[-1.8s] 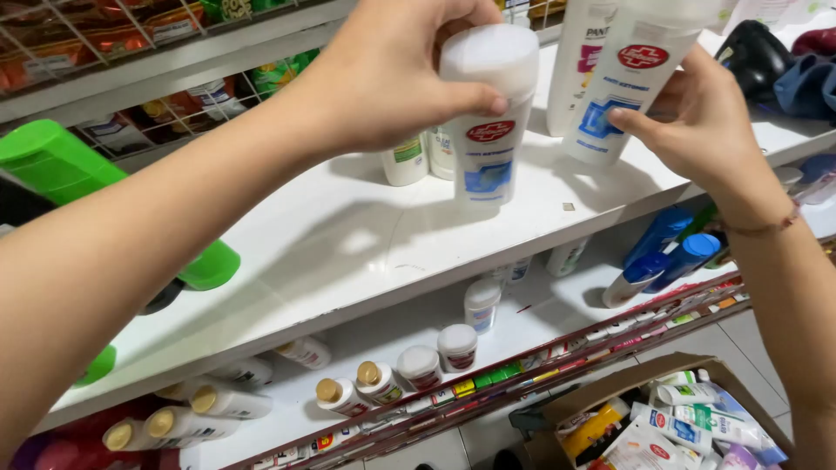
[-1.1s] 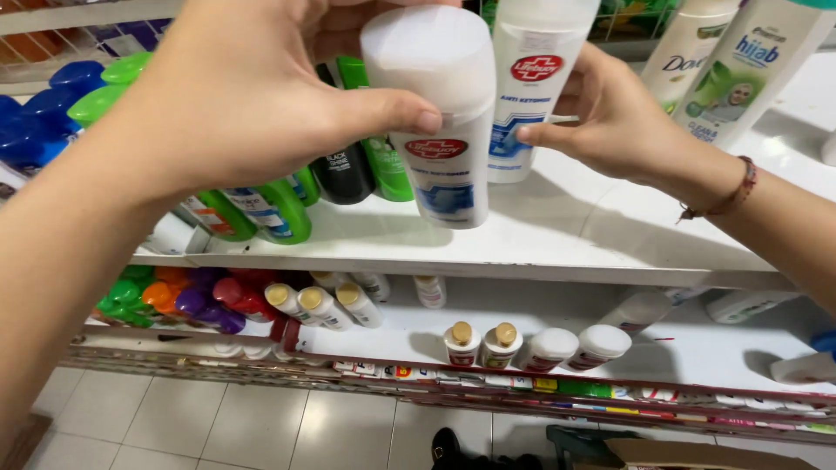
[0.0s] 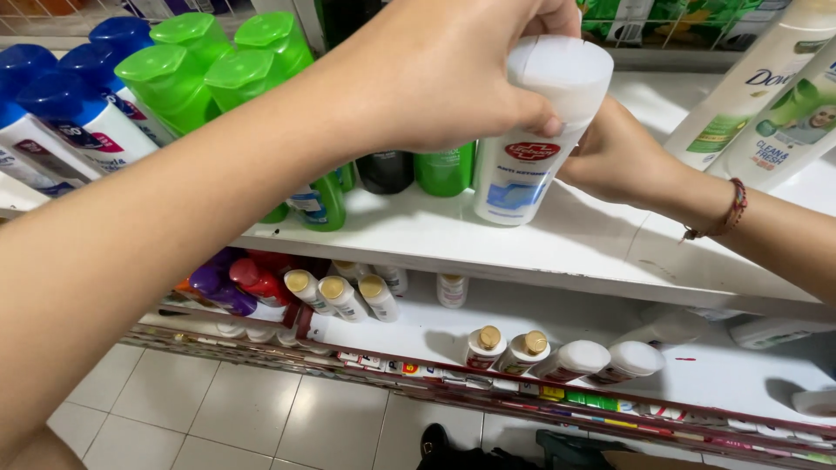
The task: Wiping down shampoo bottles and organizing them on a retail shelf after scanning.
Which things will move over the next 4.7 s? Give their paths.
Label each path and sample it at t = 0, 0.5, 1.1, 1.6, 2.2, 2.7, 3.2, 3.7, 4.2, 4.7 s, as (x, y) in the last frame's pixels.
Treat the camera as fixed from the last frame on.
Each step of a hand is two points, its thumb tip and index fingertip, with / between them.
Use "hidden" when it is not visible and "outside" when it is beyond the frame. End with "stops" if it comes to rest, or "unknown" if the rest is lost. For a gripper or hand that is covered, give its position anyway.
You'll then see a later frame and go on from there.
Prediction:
white Lifebuoy shampoo bottle: (530, 144) (530, 133) (529, 124) (581, 105) stops
white Lifebuoy shampoo bottle: (548, 60) (578, 6) (578, 6) (578, 6) hidden hidden hidden hidden hidden hidden
left hand: (548, 125)/(561, 41) (534, 104)/(541, 26) (521, 195)/(570, 142) (546, 462)/(554, 447) outside outside outside outside outside outside
right hand: (533, 163)/(524, 108) (528, 205)/(525, 86) (531, 190)/(544, 90) (755, 361)/(776, 274) outside outside outside outside outside outside

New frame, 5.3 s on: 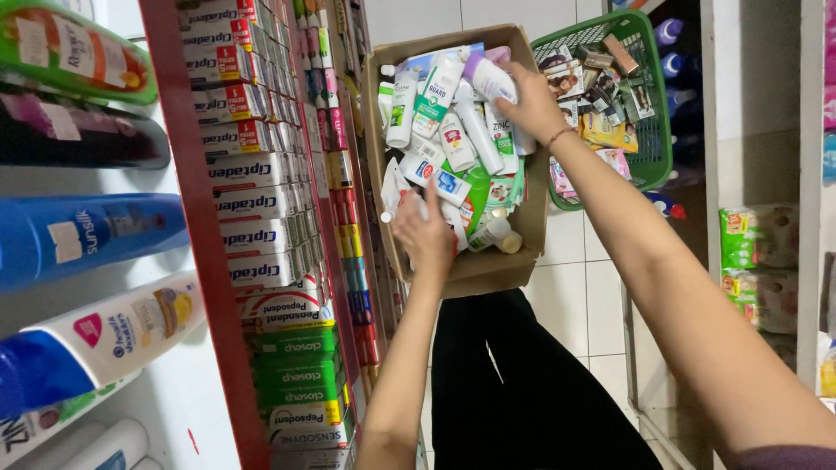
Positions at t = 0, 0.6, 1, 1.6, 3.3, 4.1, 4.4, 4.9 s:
red and white refill pouch: (400, 200) (405, 217) (405, 217) (405, 217) hidden hidden hidden hidden
white and lilac bottle: (491, 80) (480, 96) (488, 108) (433, 193) stops
green Rejoice bottle with orange label: (477, 196) (478, 204) (470, 228) (411, 456) outside outside outside outside
left hand: (429, 216)/(413, 188) (480, 226)/(487, 201) (473, 239)/(469, 217) (369, 368)/(350, 347) unknown
right hand: (497, 104)/(501, 68) (491, 125)/(490, 85) (500, 154)/(506, 116) (434, 426)/(407, 450) outside outside outside outside

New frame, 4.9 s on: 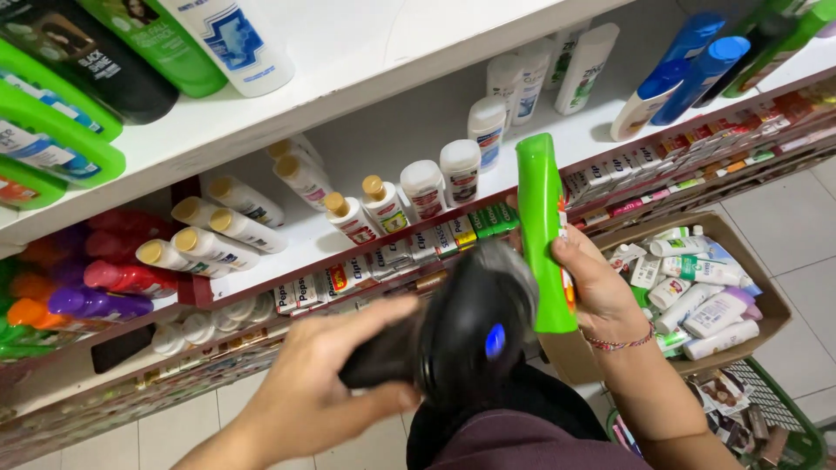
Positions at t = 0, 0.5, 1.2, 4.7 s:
green Rejoice bottle with orange label: (546, 235) (556, 229) (425, 210) outside
black barcode scanner: (451, 333) (405, 228) (314, 15) (314, 15)
right hand: (564, 240)/(526, 225) (572, 253)/(560, 194) (432, 250)/(437, 181) unknown

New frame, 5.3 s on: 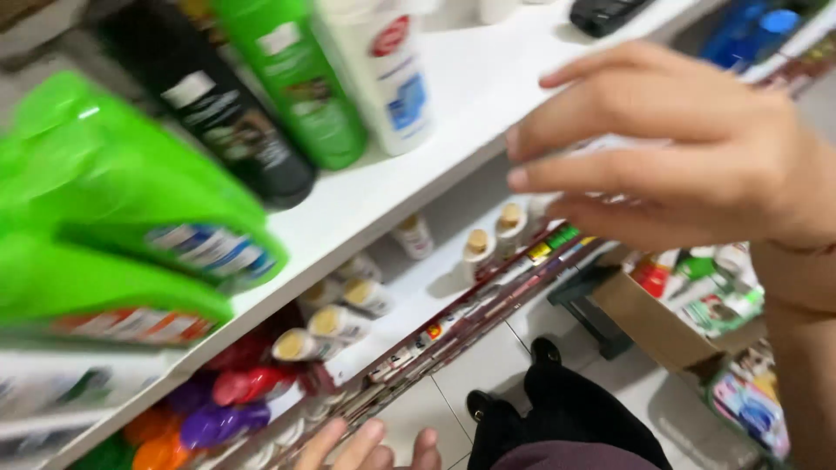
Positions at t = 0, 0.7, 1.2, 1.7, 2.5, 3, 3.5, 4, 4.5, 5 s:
green Emeron shampoo bottle: hidden (677, 290) (710, 297) (704, 311) (756, 292) (757, 261) (791, 221) (714, 310) (674, 220) (651, 250)
blue cloth: hidden hidden hidden hidden hidden hidden hidden (816, 195) (708, 266) (575, 220)
right hand: (538, 191)/(510, 160) (676, 345)/(673, 337) (688, 326)/(703, 318) (690, 329)/(711, 318) (720, 301)/(733, 281) (774, 232)/(726, 238) (813, 204)/(749, 195) (721, 272)/(713, 219) (701, 231)/(657, 214) (694, 224)/(638, 219)

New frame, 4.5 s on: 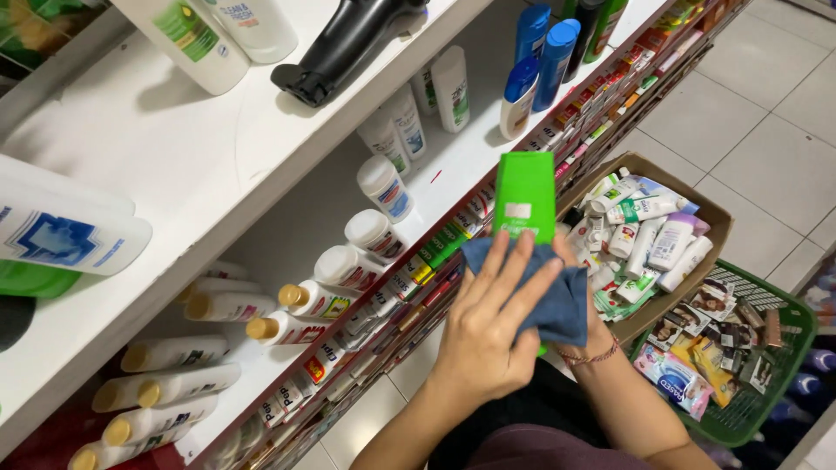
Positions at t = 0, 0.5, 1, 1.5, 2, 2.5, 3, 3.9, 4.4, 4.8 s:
green Emeron shampoo bottle: (525, 235) (505, 270) (530, 262) (494, 348) (512, 245) (476, 337) (572, 252) (610, 198) (654, 184) (618, 223)
blue cloth: (538, 290) (419, 253) (499, 351) (433, 261) (500, 328) (398, 295) (503, 364) (579, 274) (531, 76) outside
left hand: (525, 324)/(548, 259) (397, 275)/(383, 231) (473, 368)/(494, 325) (468, 290)/(409, 220) (506, 385)/(527, 336) (422, 307)/(394, 240) (508, 408)/(523, 351) (565, 323)/(602, 275) (529, 117)/(537, 71) outside
right hand: (554, 242)/(515, 228) (540, 239)/(497, 235) (554, 261)/(517, 238) (491, 283)/(461, 267) (545, 269)/(496, 249) (496, 298)/(456, 290) (612, 237)/(553, 228) (650, 202)/(577, 185) (715, 159)/(637, 151) (651, 188)/(592, 189)

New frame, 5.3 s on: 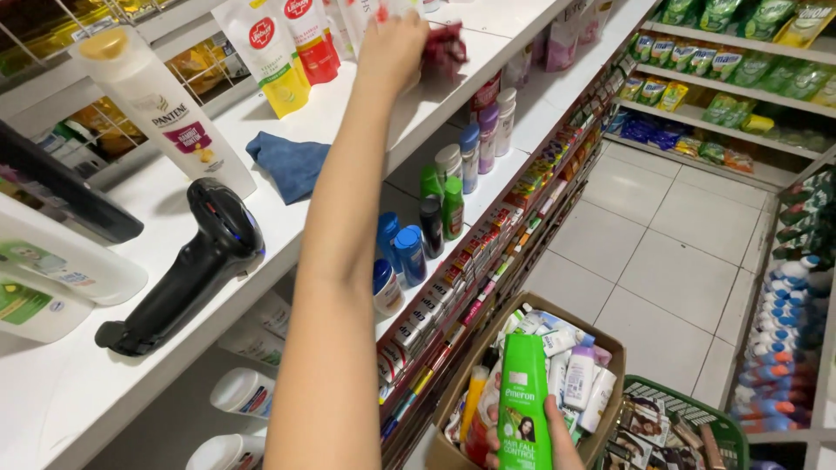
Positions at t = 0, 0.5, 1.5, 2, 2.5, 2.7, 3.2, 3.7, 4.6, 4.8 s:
black barcode scanner: (187, 272) (187, 272) (187, 272) (187, 272) (187, 272) (187, 272) (187, 272) (187, 272) outside outside
green Emeron shampoo bottle: (524, 415) outside outside (358, 446) outside (443, 400) (542, 413) (450, 469) (466, 418) (485, 407)
red plaid cloth: (441, 52) (507, 404) outside outside outside outside (357, 353) (350, 182) hidden hidden
left hand: (412, 57)/(423, 41) outside/(506, 388) outside outside outside outside (396, 366)/(331, 305) (329, 174)/(312, 183) outside outside
right hand: (549, 389)/(497, 378) (528, 433)/(506, 378) outside outside outside outside (590, 430)/(507, 408) (487, 448)/(424, 451) (497, 436)/(438, 407) (508, 442)/(444, 401)

